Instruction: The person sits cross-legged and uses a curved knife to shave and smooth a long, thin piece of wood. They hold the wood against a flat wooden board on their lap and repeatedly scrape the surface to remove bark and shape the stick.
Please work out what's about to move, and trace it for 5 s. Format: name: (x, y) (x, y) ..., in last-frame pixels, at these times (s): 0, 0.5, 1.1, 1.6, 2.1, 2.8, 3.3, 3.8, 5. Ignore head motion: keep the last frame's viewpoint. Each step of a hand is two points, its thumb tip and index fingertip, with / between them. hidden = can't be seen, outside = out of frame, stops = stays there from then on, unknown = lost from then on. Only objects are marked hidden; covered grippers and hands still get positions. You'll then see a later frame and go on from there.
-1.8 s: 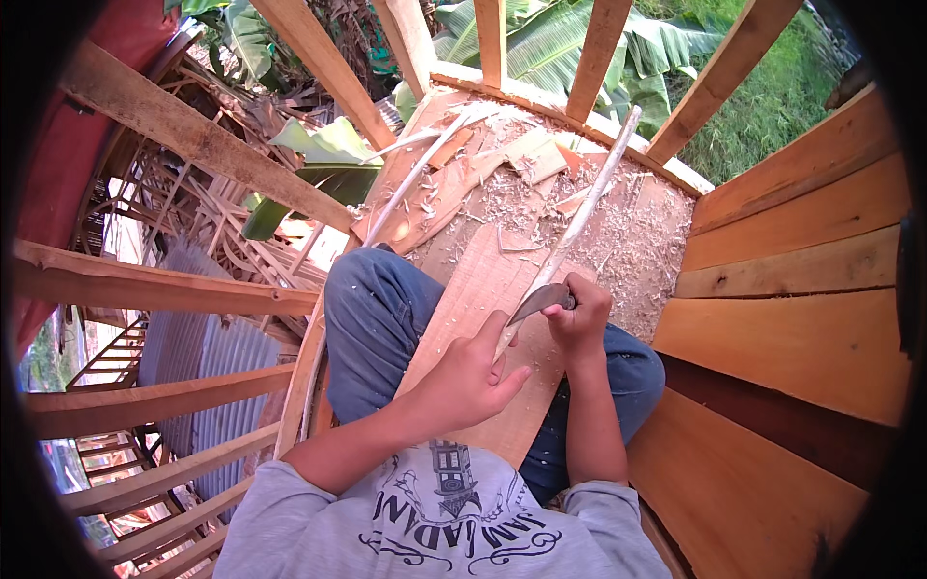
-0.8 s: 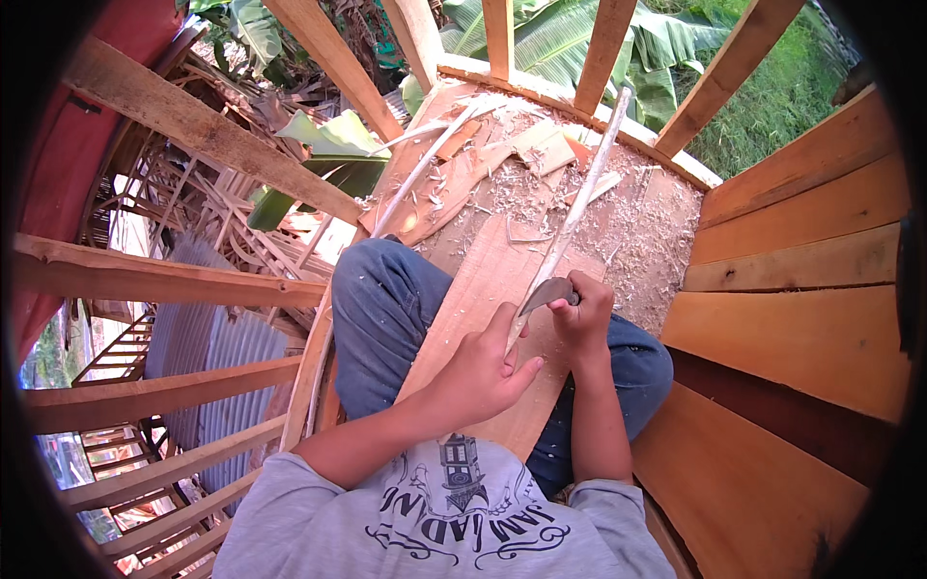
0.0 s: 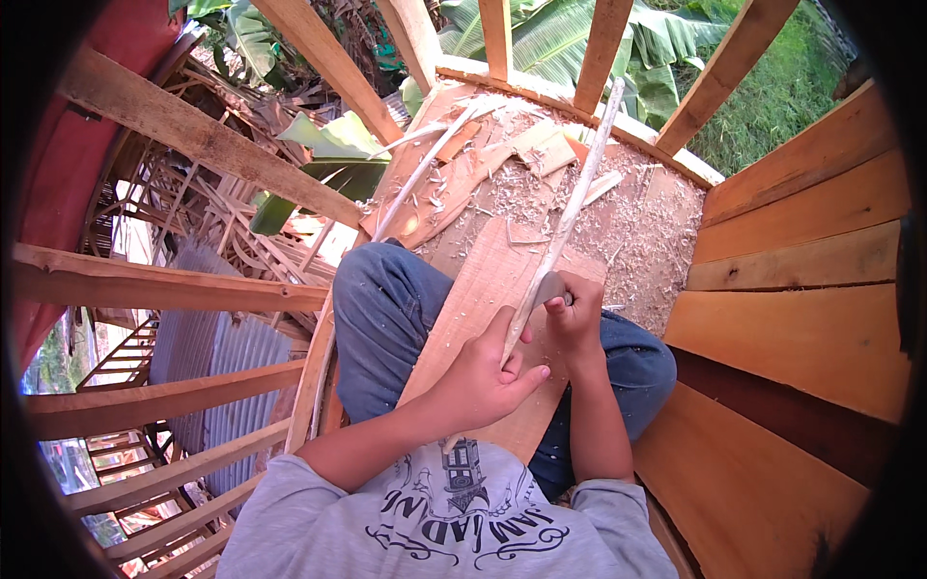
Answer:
long pale wooden stick: (568, 219) (610, 263) (570, 206) (595, 233) (575, 234) (571, 241) (583, 239) (554, 227) (551, 230)
curved knife: (555, 287) (561, 281) (569, 275) (591, 265) (561, 287) (574, 267) (587, 274) (533, 287) (537, 278)
left hand: (541, 372)/(527, 338) (556, 424)/(549, 394) (524, 354)/(507, 326) (537, 374)/(528, 344) (515, 371)/(506, 335) (519, 367)/(511, 333) (525, 385)/(518, 349) (501, 366)/(491, 330) (492, 368)/(485, 336)
right hand: (543, 297)/(554, 305) (634, 250)/(614, 281) (562, 284)/(576, 297) (581, 273)/(596, 290) (540, 297)/(578, 302) (558, 275)/(586, 291) (562, 282)/(599, 292) (521, 295)/(545, 299) (529, 288)/(551, 296)

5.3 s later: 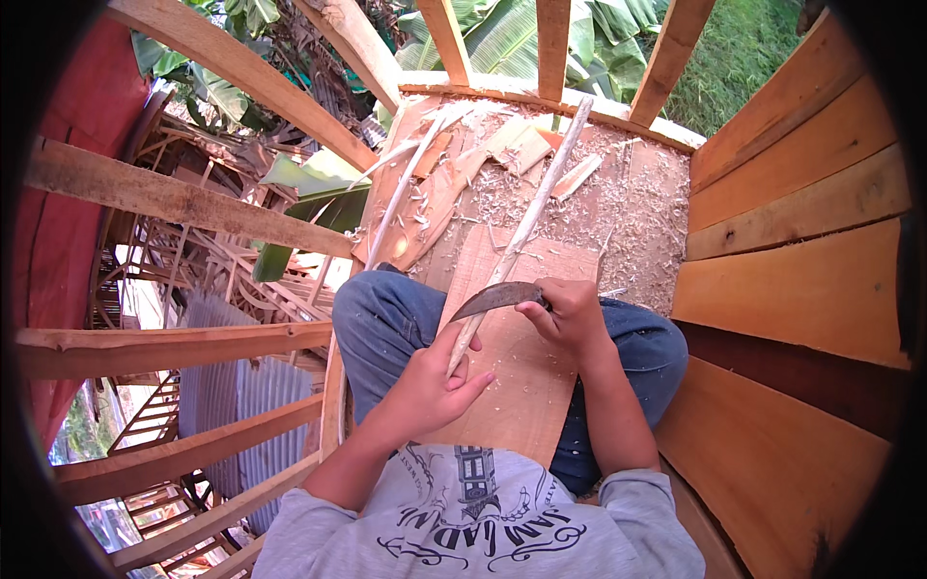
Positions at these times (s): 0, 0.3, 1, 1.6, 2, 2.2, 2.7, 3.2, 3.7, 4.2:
long pale wooden stick: (523, 232) (516, 237) (528, 226) (527, 232) (543, 232) (534, 234) (540, 233) (531, 238) (448, 299) (454, 301)
curved knife: (517, 292) (526, 267) (531, 276) (518, 294) (548, 250) (531, 277) (525, 296) (656, 221) (512, 298) (449, 312)
left hand: (490, 378)/(479, 347) (490, 381)/(479, 351) (499, 376)/(486, 343) (506, 375)/(494, 342) (512, 382)/(499, 348) (510, 377)/(497, 343) (512, 379)/(499, 347) (477, 378)/(460, 352) (382, 389)/(378, 388) (383, 377)/(385, 396)
right hand: (513, 306)/(544, 305) (523, 281)/(543, 292) (521, 294)/(540, 295) (526, 285)/(540, 293) (547, 263)/(554, 281) (524, 290)/(541, 300) (521, 301)/(538, 305) (658, 230)/(626, 264) (506, 311)/(540, 320) (447, 328)/(488, 336)

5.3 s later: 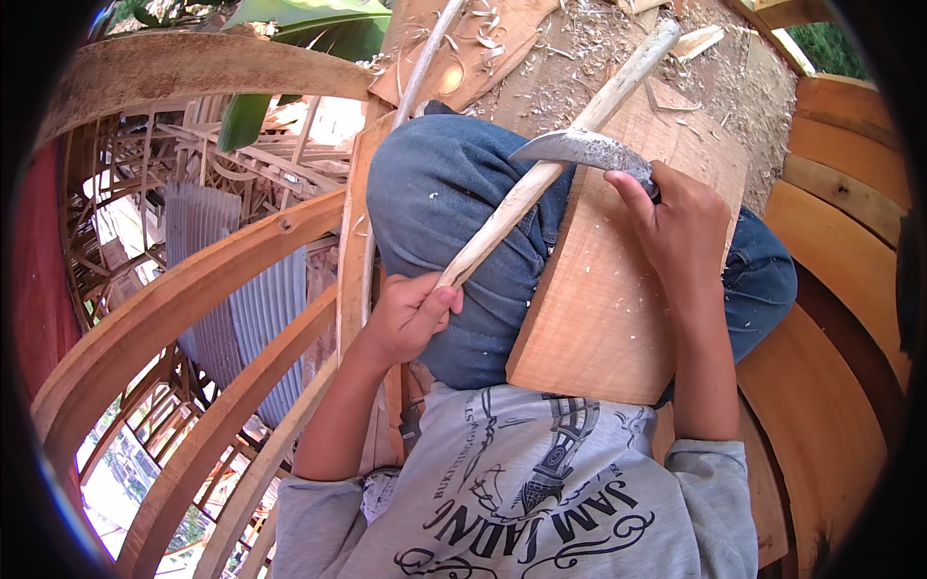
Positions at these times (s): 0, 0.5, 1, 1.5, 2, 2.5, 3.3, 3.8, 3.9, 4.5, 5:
long pale wooden stick: (552, 165) (553, 152) (534, 145) (545, 141) (562, 150) (557, 144) (559, 152) (551, 151) (563, 150) (553, 152) (552, 154)
curved knife: (608, 155) (572, 181) (595, 121) (664, 65) (673, 84) (620, 109) (647, 93) (668, 70) (725, 46) (656, 89) (692, 89)
right hand: (611, 173)/(659, 202) (572, 204)/(632, 224) (586, 147)/(652, 163) (657, 90)/(688, 145) (681, 105)/(715, 163) (611, 135)/(682, 174) (645, 125)/(692, 168) (660, 104)/(698, 158) (720, 84)/(736, 149) (647, 115)/(676, 166) (665, 130)/(701, 180)

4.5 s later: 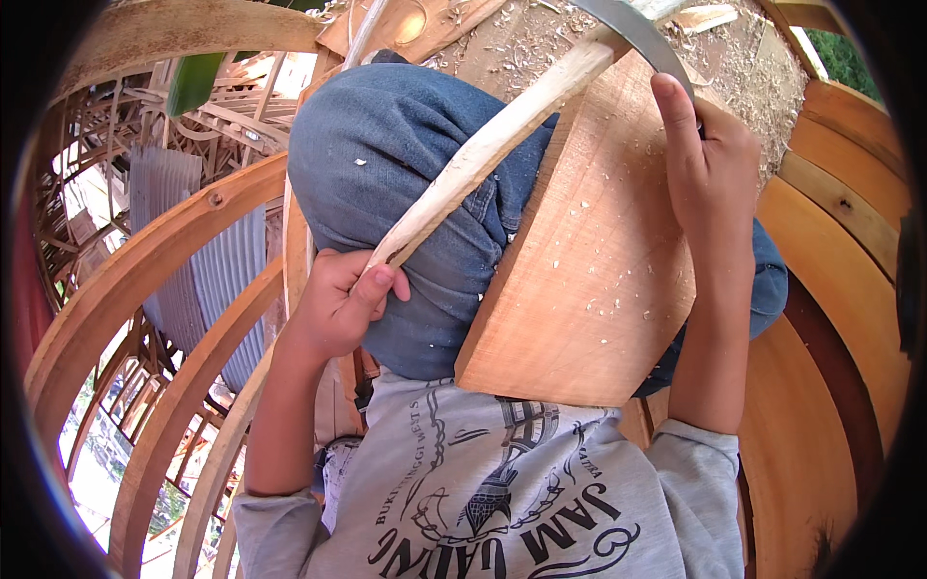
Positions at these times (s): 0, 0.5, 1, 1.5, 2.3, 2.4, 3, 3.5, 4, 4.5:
long pale wooden stick: (520, 116) (518, 119) (527, 123) (527, 123) (525, 140) (522, 136) (518, 134) (518, 130) (520, 135) (554, 153)
curved knife: (659, 54) (705, 60) (603, 112) (576, 124) (555, 150) (637, 88) (625, 80) (571, 114) (648, 79) (690, 198)
left hand: (385, 263)/(394, 300) (393, 273)/(396, 298) (403, 275)/(400, 299) (401, 276)/(402, 298) (401, 272)/(406, 297) (399, 279)/(406, 300) (394, 273)/(402, 298) (396, 270)/(401, 297) (398, 269)/(403, 297) (411, 291)/(404, 293)
right hand: (645, 82)/(672, 147) (666, 104)/(700, 168) (601, 154)/(663, 200) (571, 164)/(646, 212) (555, 189)/(614, 221) (636, 131)/(663, 185) (617, 115)/(663, 183) (571, 154)/(627, 196) (636, 127)/(657, 187) (650, 290)/(656, 265)

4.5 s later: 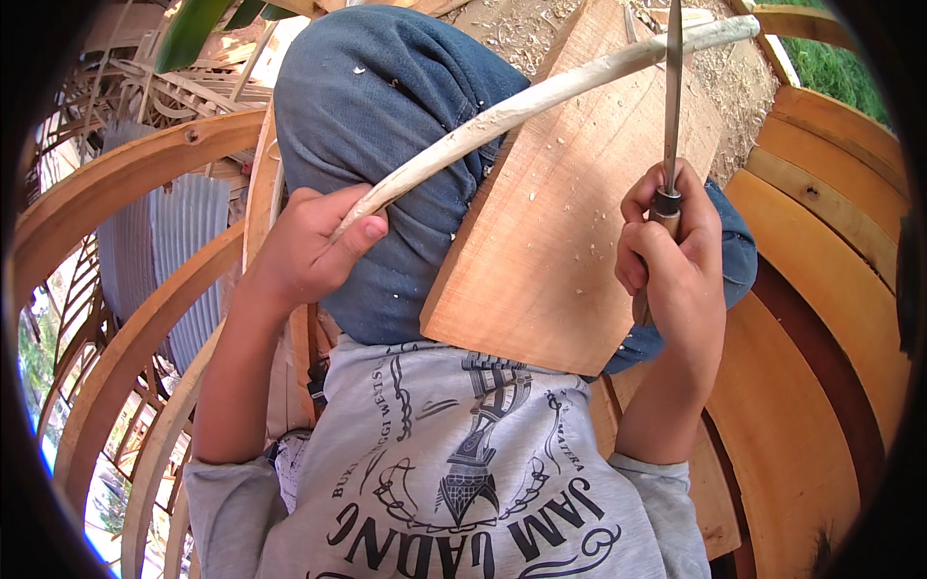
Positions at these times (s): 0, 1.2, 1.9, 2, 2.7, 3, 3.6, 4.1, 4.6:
long pale wooden stick: (542, 96) (568, 129) (561, 141) (568, 135) (563, 135) stops
curved knife: (671, 138) (737, 168) (584, 181) (754, 157) (616, 167) (681, 158) (771, 168) (705, 152) (634, 156)
left hand: (387, 218)/(376, 231) (399, 230)/(367, 236) stops
right hand: (635, 226)/(640, 201) (663, 228)/(661, 183) (623, 231)/(617, 181) (695, 204)/(687, 152) (648, 217)/(649, 171) (691, 214)/(685, 163) (708, 205)/(698, 157) (662, 212)/(669, 159) (642, 210)/(636, 155)

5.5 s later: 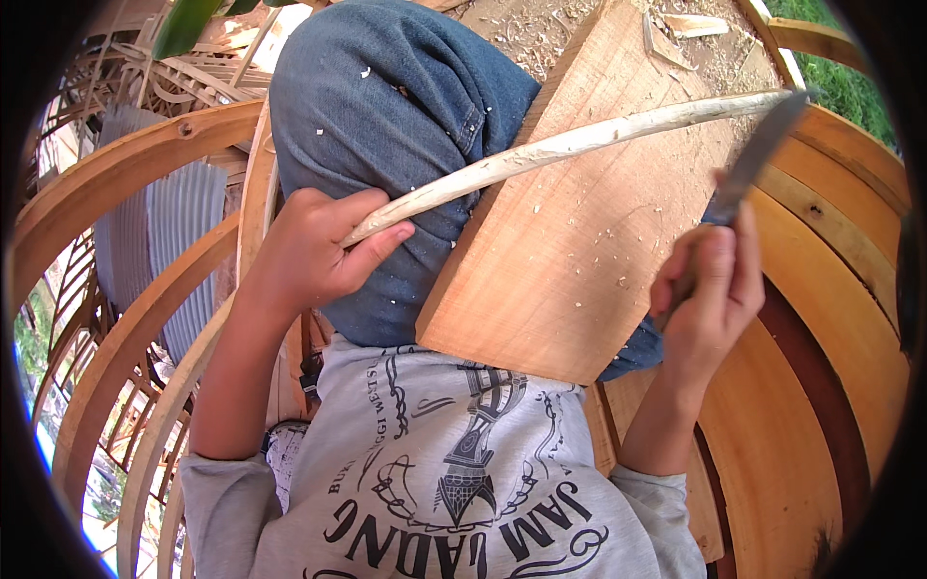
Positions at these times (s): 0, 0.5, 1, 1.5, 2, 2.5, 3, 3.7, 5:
curved knife: (739, 179) (803, 210) (775, 180) (775, 171) (751, 162) (733, 173) (664, 171) (601, 184) (594, 185)
right hand: (705, 234)/(701, 178) (693, 252)/(694, 199) (709, 217)/(701, 166) (698, 214)/(689, 167) (687, 214)/(675, 166) (682, 227)/(676, 175) (655, 227)/(643, 184) (619, 239)/(605, 196) (638, 232)/(629, 194)

